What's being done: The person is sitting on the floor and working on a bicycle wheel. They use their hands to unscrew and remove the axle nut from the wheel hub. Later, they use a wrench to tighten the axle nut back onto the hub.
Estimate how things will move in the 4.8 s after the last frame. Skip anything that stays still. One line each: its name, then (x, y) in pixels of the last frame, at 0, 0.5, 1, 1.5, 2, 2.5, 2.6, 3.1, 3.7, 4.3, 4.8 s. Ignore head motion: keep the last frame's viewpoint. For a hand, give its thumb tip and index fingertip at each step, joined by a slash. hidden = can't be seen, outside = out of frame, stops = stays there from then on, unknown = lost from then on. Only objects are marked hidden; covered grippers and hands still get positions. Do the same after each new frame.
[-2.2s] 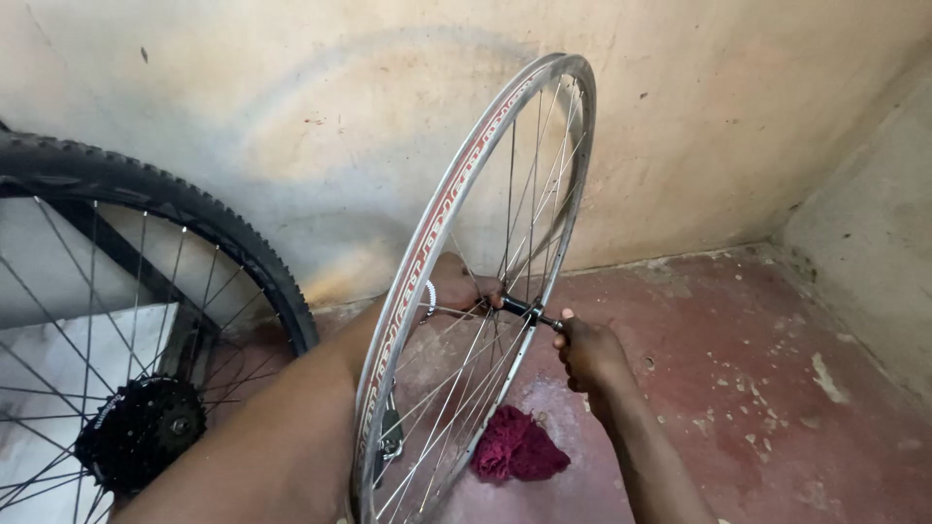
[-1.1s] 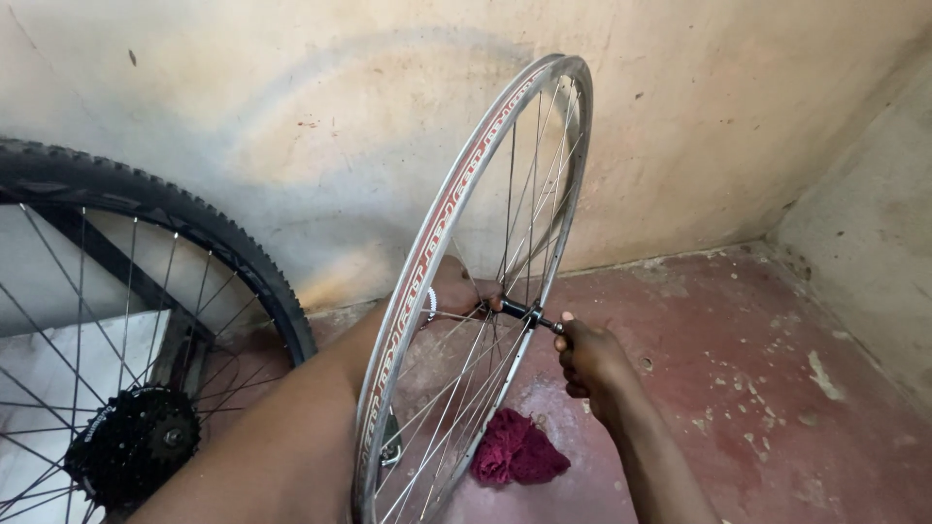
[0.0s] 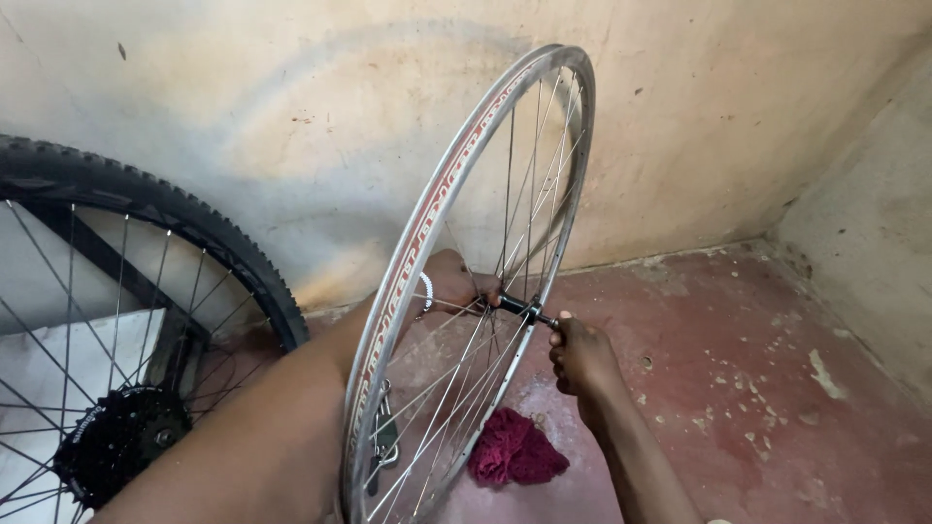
left hand: (507, 300)/(481, 302) (501, 299)/(487, 309) (496, 310)/(481, 311) (506, 302)/(484, 309) (500, 298)/(482, 304) (497, 296)/(477, 302) (474, 322)/(483, 305) (495, 314)/(479, 307) (494, 294)/(480, 294) (490, 294)/(473, 294) (483, 313)/(473, 300)

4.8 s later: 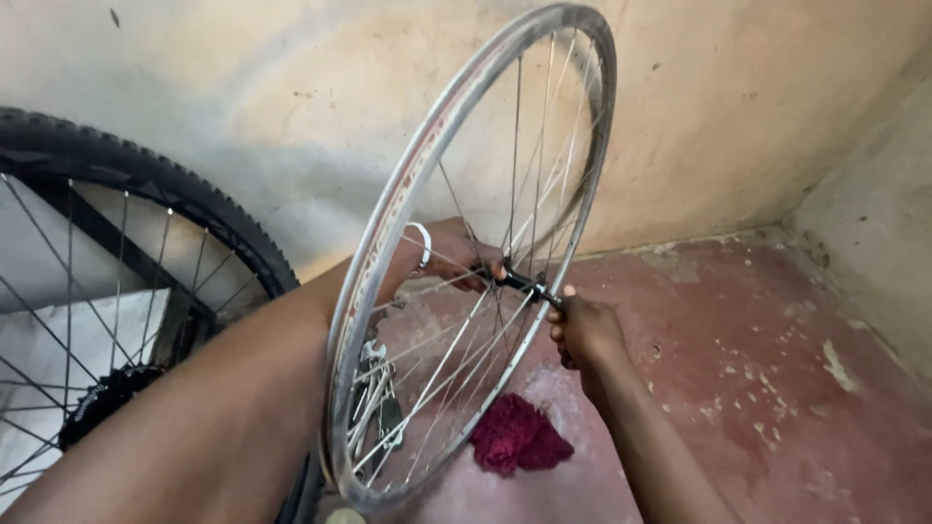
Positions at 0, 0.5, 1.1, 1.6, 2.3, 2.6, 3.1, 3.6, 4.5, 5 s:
silver bicycle wheel without tire: (511, 274) (515, 275) (516, 271) (518, 270) (513, 269) (491, 259) (479, 276) (488, 270) (509, 262) (494, 269)
left hand: (497, 289)/(487, 277) (494, 296)/(488, 282) (504, 265)/(488, 268) (506, 270)/(500, 277) (519, 251)/(484, 273) (470, 147)/(450, 166) outside/(266, 112) (473, 456)/(467, 438) (439, 312)/(410, 281) (462, 276)/(459, 231)
right hand: (571, 289)/(555, 319) (574, 293)/(558, 322) (577, 289)/(560, 316) (579, 314)/(547, 335) (538, 314)/(514, 321) (493, 314)/(494, 331) (480, 323)/(473, 326) (495, 310)/(472, 320) (490, 306)/(470, 311) (468, 313)/(454, 332)

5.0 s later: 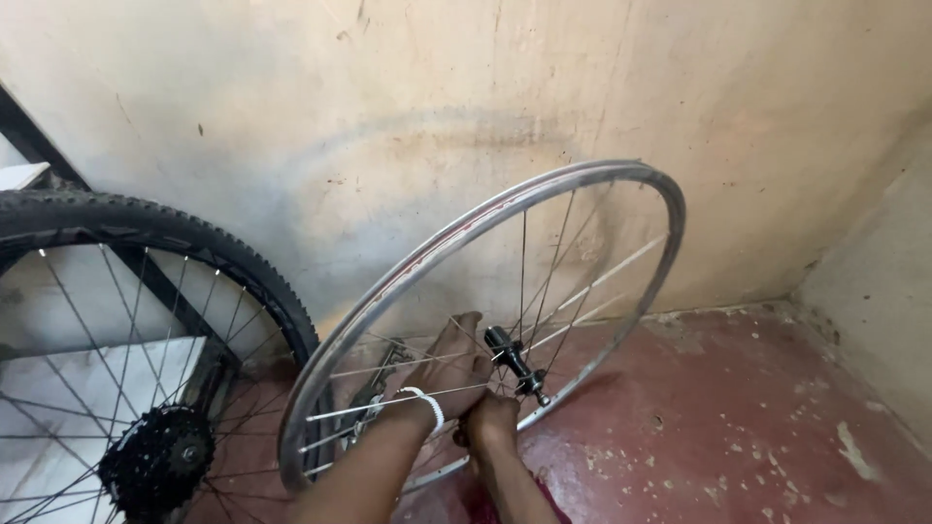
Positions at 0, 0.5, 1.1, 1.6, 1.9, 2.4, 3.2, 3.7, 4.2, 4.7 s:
silver bicycle wheel without tire: (510, 351) (517, 352) (532, 323) (520, 241) (529, 248) (516, 238) (520, 239) (524, 242) (525, 249) (531, 282)
left hand: (480, 363)/(479, 318) (525, 399)/(493, 321) (530, 335)/(532, 319) (487, 248)/(521, 240) (516, 255)/(497, 221) (536, 249)/(490, 218) (544, 256)/(490, 222) (548, 258)/(492, 227) (550, 263)/(491, 230) (551, 318)/(498, 245)
right hand: (484, 387)/(470, 406) (490, 383)/(478, 400) (528, 369)/(535, 366) (635, 252)/(631, 261) (622, 272)/(623, 254) (589, 259)/(592, 294) (593, 262)/(605, 286) (593, 260)/(603, 291) (607, 250)/(599, 298) (598, 243)/(588, 277)

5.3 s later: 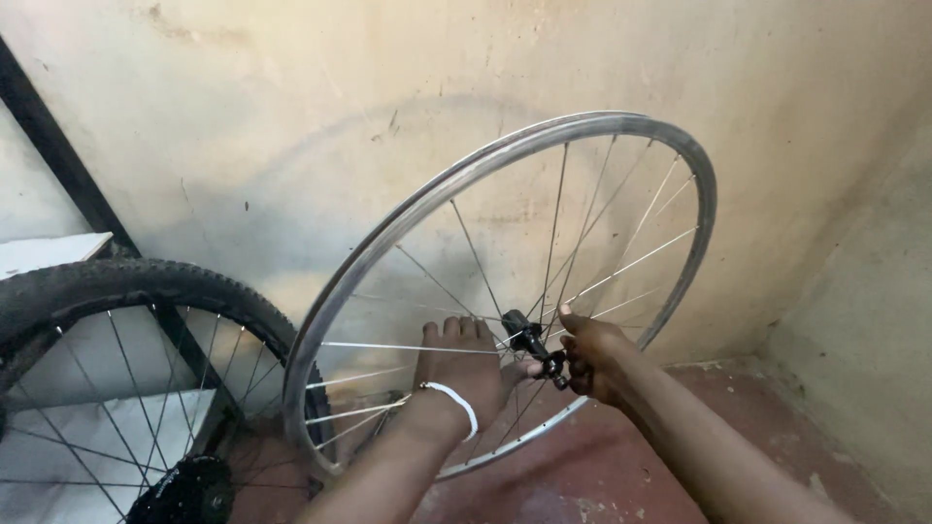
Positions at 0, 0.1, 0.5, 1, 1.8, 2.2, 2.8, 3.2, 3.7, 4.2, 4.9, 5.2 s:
silver bicycle wheel without tire: (527, 333) (533, 326) (547, 299) (527, 303) (560, 284) (530, 289) (507, 298) (510, 304) (527, 316) (528, 314) (526, 305) (527, 303)
left hand: (529, 372)/(479, 325) (515, 384)/(486, 329) (500, 425)/(497, 413) (491, 343)/(486, 309) (562, 346)/(538, 253) (554, 312)/(525, 284) (522, 324)/(507, 299) (523, 335)/(511, 313) (547, 347)/(532, 318) (543, 342)/(529, 316) (541, 335)/(526, 311) (539, 335)/(522, 312)
right hand: (568, 306)/(569, 340) (574, 300)/(572, 334) (590, 281)/(589, 309) (571, 284)/(571, 309) (595, 279)/(607, 299) (569, 275)/(586, 304) (565, 317)/(565, 314) (550, 318)/(570, 338) (576, 331)/(581, 355) (578, 330)/(578, 350) (577, 317)/(580, 340) (585, 306)/(578, 344)

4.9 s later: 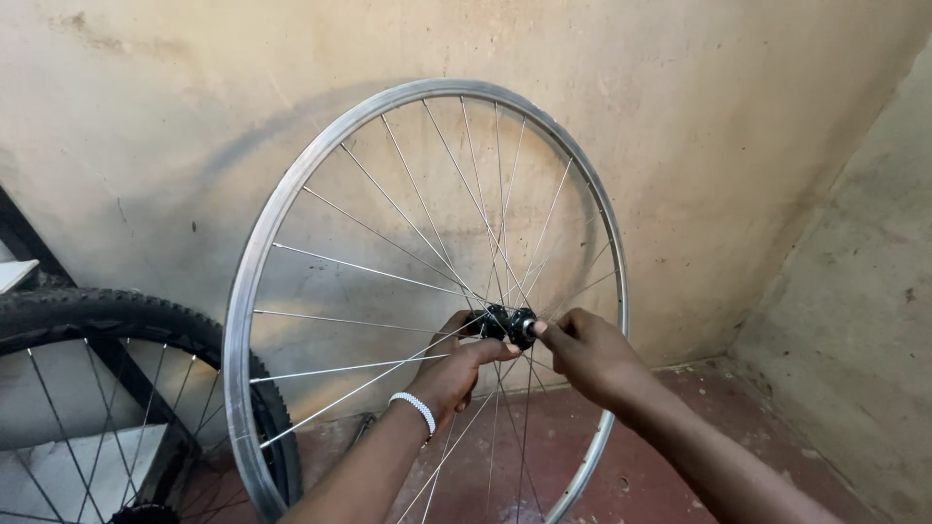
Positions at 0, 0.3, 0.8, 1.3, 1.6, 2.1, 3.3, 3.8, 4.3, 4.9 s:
left hand: (511, 352)/(496, 328) (509, 352)/(492, 329) (514, 355)/(497, 333) (523, 355)/(476, 315) (528, 357)/(491, 315) (519, 357)/(501, 324) (521, 356)/(487, 317) (519, 356)/(492, 318) stops

